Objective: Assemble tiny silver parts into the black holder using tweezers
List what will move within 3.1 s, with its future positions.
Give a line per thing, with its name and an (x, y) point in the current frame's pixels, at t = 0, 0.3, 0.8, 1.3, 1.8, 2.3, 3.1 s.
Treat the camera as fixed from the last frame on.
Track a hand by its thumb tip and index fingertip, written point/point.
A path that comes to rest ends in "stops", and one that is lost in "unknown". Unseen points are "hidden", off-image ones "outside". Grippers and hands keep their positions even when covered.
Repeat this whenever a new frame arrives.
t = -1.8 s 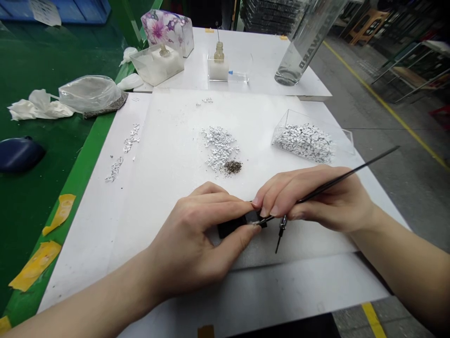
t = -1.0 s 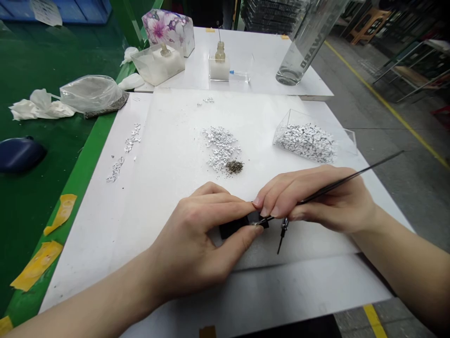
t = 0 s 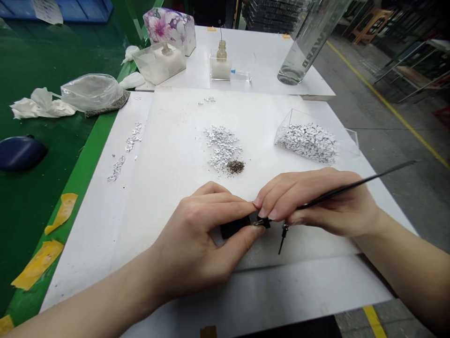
black tweezers: (337, 191) (336, 189) (335, 186) (336, 187) (335, 188) (345, 192) (402, 171)
right hand: (288, 230)/(270, 225) (288, 229)/(272, 226) (289, 225)/(274, 222) (290, 226)/(275, 223) (290, 227)/(275, 224) (289, 234)/(277, 233) (326, 173)/(326, 162)

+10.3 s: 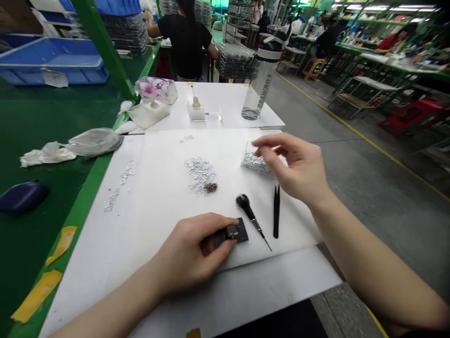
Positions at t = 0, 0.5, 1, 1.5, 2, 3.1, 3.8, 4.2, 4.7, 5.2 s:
black tweezers: (276, 211) (276, 211) (276, 211) (276, 211) (276, 211) (279, 212) (269, 195) (264, 192) (259, 194) (256, 194)
small black holder: (231, 231) (233, 233) (234, 232) (228, 223) (225, 220) (233, 237) (232, 239) (231, 237) stops
flat black base plate: (229, 235) (230, 236) (230, 236) (230, 236) (230, 236) (227, 241) (227, 245) (226, 243) (225, 239) (225, 239)
left hand: (227, 239)/(241, 228) (227, 245)/(241, 233) (228, 243)/(240, 230) (224, 233)/(234, 210) (225, 228)/(234, 211) (234, 242)/(243, 230) (235, 247)/(244, 233) (232, 249)/(242, 231) (234, 249)/(241, 233) (237, 246)/(233, 230)
right hand: (260, 151)/(250, 148) (199, 163)/(197, 167) (212, 167)/(223, 165) (238, 215)/(239, 199) (235, 218)/(225, 221) (267, 197)/(261, 192) (256, 177)/(260, 180) (249, 177)/(251, 183) (244, 175)/(238, 177) (239, 173)/(233, 170)

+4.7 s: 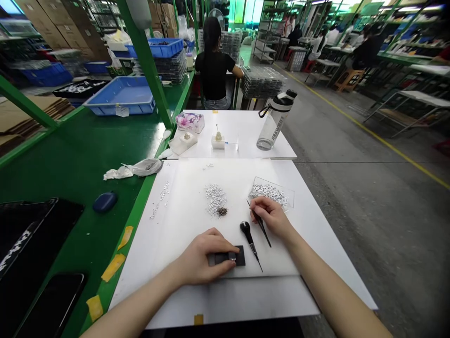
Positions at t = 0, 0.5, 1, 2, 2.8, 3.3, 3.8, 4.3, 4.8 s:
black tweezers: (260, 223) (260, 223) (264, 221) (252, 209) (249, 210) (251, 207) (257, 222) (256, 225) (254, 225)
small black holder: (232, 256) (231, 254) (233, 258) (236, 246) (235, 247) (235, 247) (231, 241) stops
flat black base plate: (228, 257) (228, 257) (228, 257) (228, 257) (228, 257) (228, 257) (228, 247) stops
left hand: (234, 263)/(241, 253) (237, 262)/(236, 249) (241, 266)/(240, 257) (236, 250)/(244, 243) (236, 252)/(244, 246) (235, 251)/(243, 244) (231, 244)/(240, 240) (231, 244)/(237, 245) (231, 244)/(238, 244)
right hand: (251, 206)/(246, 205) (247, 203)/(243, 198) (254, 201)/(247, 199) (238, 213)/(232, 211) (236, 215)/(230, 214) (237, 213)/(232, 212) (248, 232)/(241, 231) (243, 241)/(236, 241) (242, 241)/(235, 240)

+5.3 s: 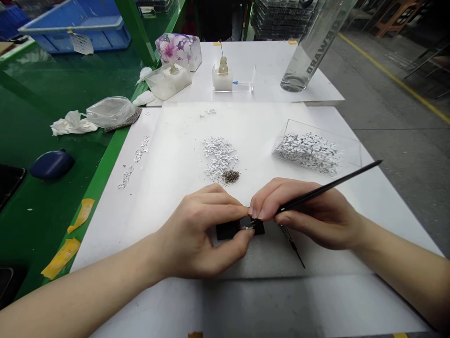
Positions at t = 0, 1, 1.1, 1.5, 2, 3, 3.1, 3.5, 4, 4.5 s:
black tweezers: (316, 192) (313, 190) (315, 192) (333, 203) (313, 192) stops
right hand: (275, 222)/(260, 224) (278, 221)/(261, 223) (276, 222)/(261, 225) (277, 232)/(263, 235) (274, 222)/(261, 223) stops

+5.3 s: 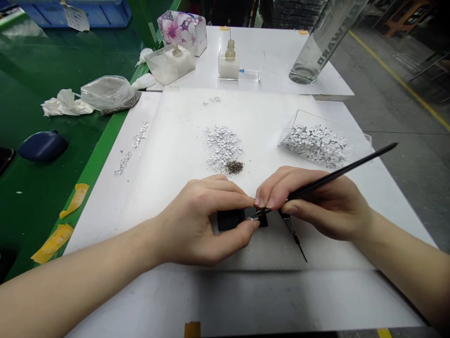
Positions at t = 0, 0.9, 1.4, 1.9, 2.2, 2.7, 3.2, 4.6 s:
black tweezers: (326, 179) (324, 178) (323, 178) (323, 178) (322, 178) (323, 179) (319, 179) (348, 197)
right hand: (281, 212)/(269, 213) (280, 213)/(269, 212) (279, 211)/(268, 209) (283, 211)/(269, 212) (282, 210)/(271, 213) (283, 213)/(269, 213) (283, 212)/(269, 211) (283, 226)/(271, 231)

